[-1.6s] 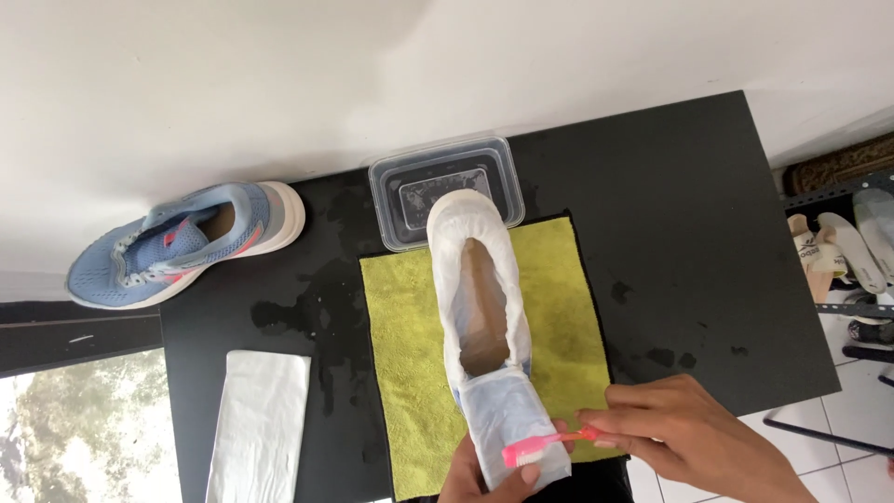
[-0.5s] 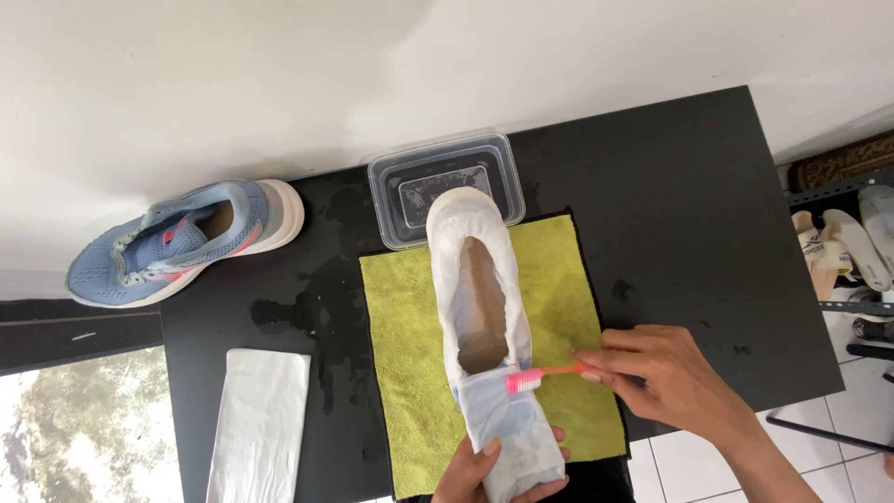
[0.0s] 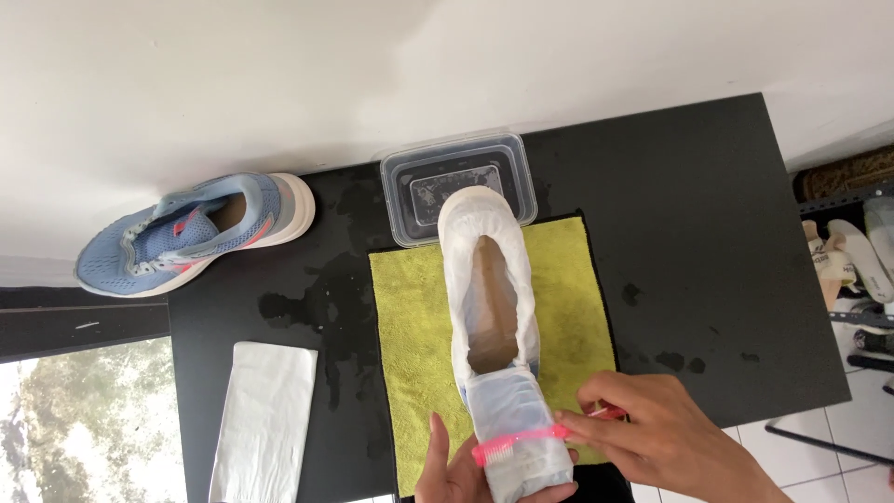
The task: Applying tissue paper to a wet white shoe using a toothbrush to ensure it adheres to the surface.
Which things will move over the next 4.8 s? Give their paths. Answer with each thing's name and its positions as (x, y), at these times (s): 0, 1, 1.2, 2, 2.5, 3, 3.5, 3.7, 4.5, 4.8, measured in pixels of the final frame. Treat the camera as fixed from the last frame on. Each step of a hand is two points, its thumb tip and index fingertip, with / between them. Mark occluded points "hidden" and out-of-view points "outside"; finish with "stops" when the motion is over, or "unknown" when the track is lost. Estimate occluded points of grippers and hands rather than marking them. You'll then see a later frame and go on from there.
pink and orange toothbrush: (555, 430) (554, 395) (565, 417) (549, 379) (562, 394) (587, 400) (583, 380) (552, 403) (565, 410) (604, 434)
left hand: (432, 411)/(531, 419) (499, 441)/(541, 417) (451, 419)/(542, 416) (453, 418)/(536, 413) (467, 419)/(539, 414) (472, 423)/(538, 415) (467, 419)/(535, 415) (453, 421)/(536, 418) (487, 438)/(539, 416) (517, 471)/(528, 412)
right hand: (585, 415)/(545, 412) (583, 394)/(555, 389) (587, 413)/(579, 415) (570, 377)/(562, 384) (584, 392)/(569, 390) (609, 397)/(595, 399) (608, 382)/(589, 386) (572, 397)/(569, 410) (583, 406)/(586, 403) (608, 432)/(617, 424)

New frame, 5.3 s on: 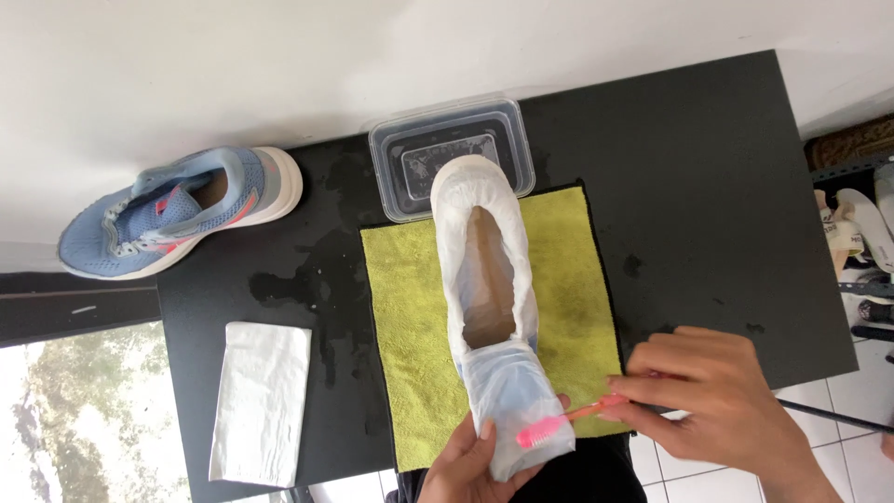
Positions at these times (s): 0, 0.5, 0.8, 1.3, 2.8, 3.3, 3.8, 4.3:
pink and orange toothbrush: (594, 408) (577, 427) (602, 455) (626, 472) (593, 470) (600, 471) (611, 496) (640, 456)
left hand: (490, 424)/(512, 396) (477, 409)/(535, 387) (491, 415)/(527, 386) (476, 409)/(536, 377) (493, 420)/(530, 386) (503, 428)/(531, 382) (475, 418)/(526, 386) (465, 425)/(525, 383)
right hand: (596, 399)/(614, 398) (563, 435)/(588, 414) (599, 458)/(613, 428) (655, 461)/(630, 418) (622, 469)/(635, 491) (626, 473)/(645, 483) (621, 469)/(628, 459) (577, 468)/(593, 409)

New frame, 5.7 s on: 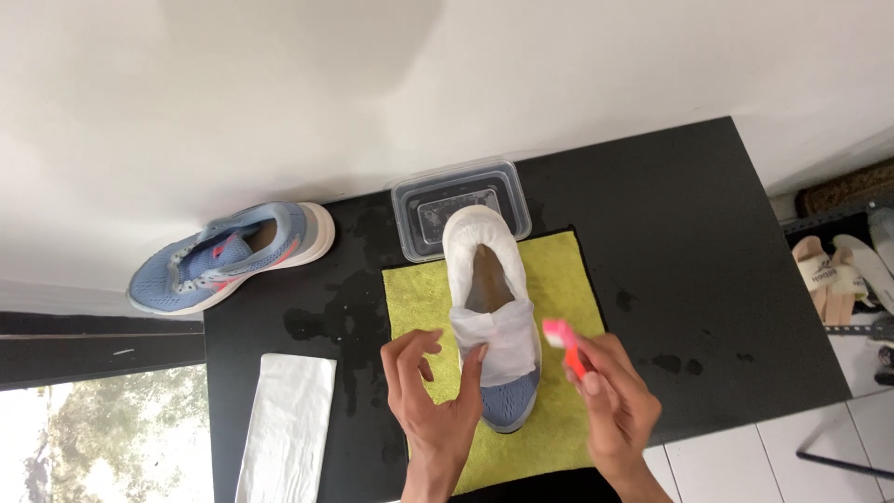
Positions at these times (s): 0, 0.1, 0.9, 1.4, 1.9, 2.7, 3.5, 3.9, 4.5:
stack of white tissues: (288, 430) (288, 430) (288, 430) (288, 430) (266, 437) (273, 426) (280, 422) (274, 422) (285, 418)
left hand: (480, 345)/(445, 337) (480, 350)/(462, 342) (474, 380)/(454, 364) (418, 422)/(426, 419) (264, 481)/(243, 480) (276, 459)/(245, 459) (286, 473)/(267, 462) (295, 468)/(296, 465) (284, 455)/(244, 447)
right hand: (586, 376)/(570, 338) (591, 383)/(581, 353) (589, 375)/(600, 356) (440, 417)/(444, 420) (273, 427)/(278, 405) (273, 453)/(267, 453) (312, 464)/(291, 447) (279, 455)/(280, 444) (309, 468)/(302, 459)

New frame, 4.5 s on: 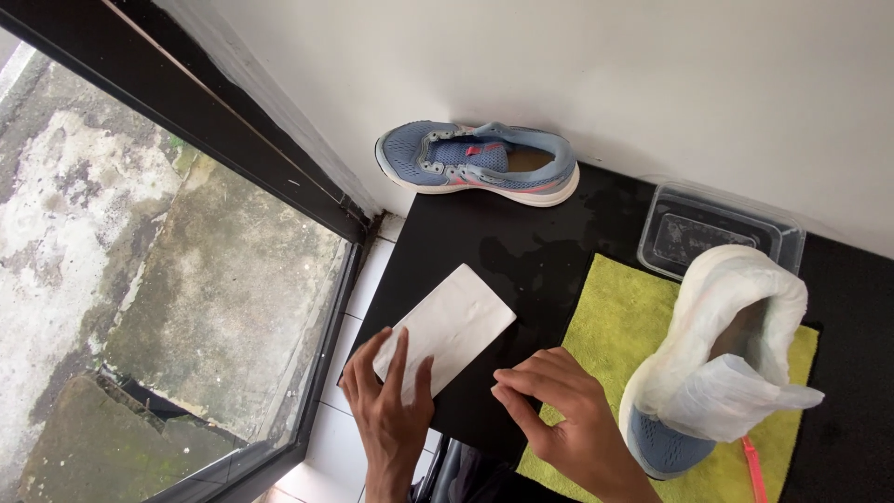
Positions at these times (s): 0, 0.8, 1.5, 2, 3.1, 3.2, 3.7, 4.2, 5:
stack of white tissues: (444, 328) (438, 334) (437, 333) (440, 329) (440, 337) (465, 317) stops
single white tissue sheet: hidden (474, 338) (437, 379) (440, 393) (679, 444) (701, 449) outside outside (857, 243)
left hand: (427, 358)/(407, 331) (431, 377)/(422, 382) (416, 390)/(389, 349) (421, 394)/(425, 376) (406, 376)/(384, 366) (397, 377)/(353, 361) outside/(656, 452) outside/(592, 399) (787, 175)/(805, 167)
right hand: (493, 394)/(490, 383) (481, 381)/(483, 358) (452, 376)/(459, 382) (466, 377)/(468, 377) unknown

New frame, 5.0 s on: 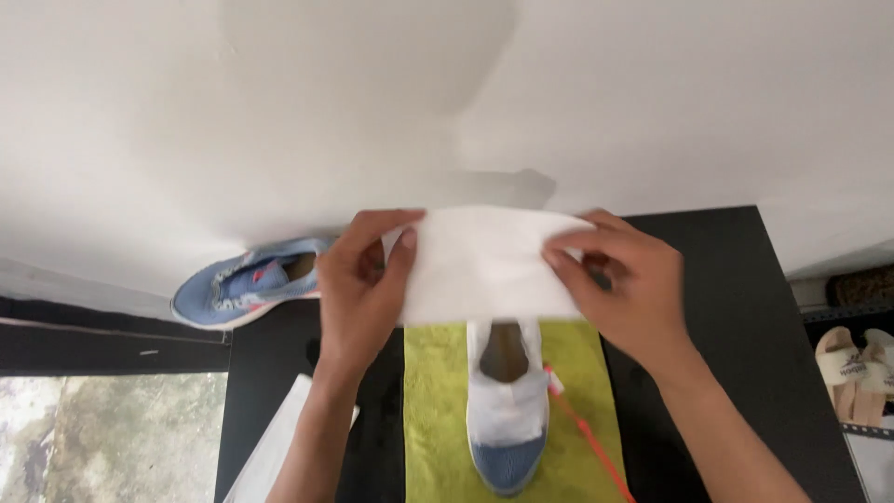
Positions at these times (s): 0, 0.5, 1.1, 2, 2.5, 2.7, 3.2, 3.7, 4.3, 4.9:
single white tissue sheet: (485, 265) (458, 248) (489, 255) (496, 231) (507, 217) (490, 214) (480, 243) (492, 252) (493, 238) (497, 233)
left hand: (412, 241)/(421, 229) (432, 250)/(424, 218) (418, 257)/(402, 230) (427, 230)/(436, 221) (478, 218)/(492, 201) (474, 217)/(488, 195) (477, 218)/(477, 198) (448, 244)/(482, 207) (474, 236)/(497, 213) (451, 223)/(459, 213)
right hand: (548, 260)/(544, 261) (504, 241)/(502, 243) (555, 248)/(552, 263) (552, 230)/(552, 211) (492, 244)/(503, 186) (494, 226)/(497, 178) (478, 231)/(478, 190) (490, 235)/(475, 232) (510, 205)/(499, 199) (528, 193)/(517, 186)

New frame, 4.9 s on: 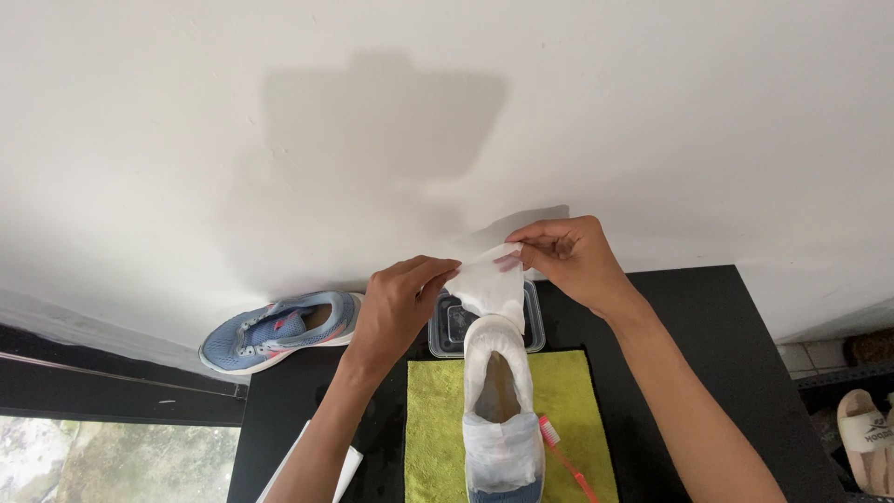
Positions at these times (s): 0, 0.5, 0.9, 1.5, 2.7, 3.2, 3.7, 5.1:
single white tissue sheet: (489, 284) (483, 279) (483, 281) (477, 280) (452, 272) (442, 271) (416, 301) outside
left hand: (449, 275)/(456, 267) (443, 257)/(464, 251) (446, 265)/(449, 265) (444, 259)/(444, 263) (418, 239)/(423, 248) (397, 234)/(409, 247) (441, 256)/(436, 262) outside
right hand: (515, 251)/(506, 245) (507, 249)/(498, 243) (511, 248)/(502, 241) (506, 244)/(497, 237) (499, 245)/(489, 243) (492, 250)/(477, 252) (438, 321)/(438, 220) outside

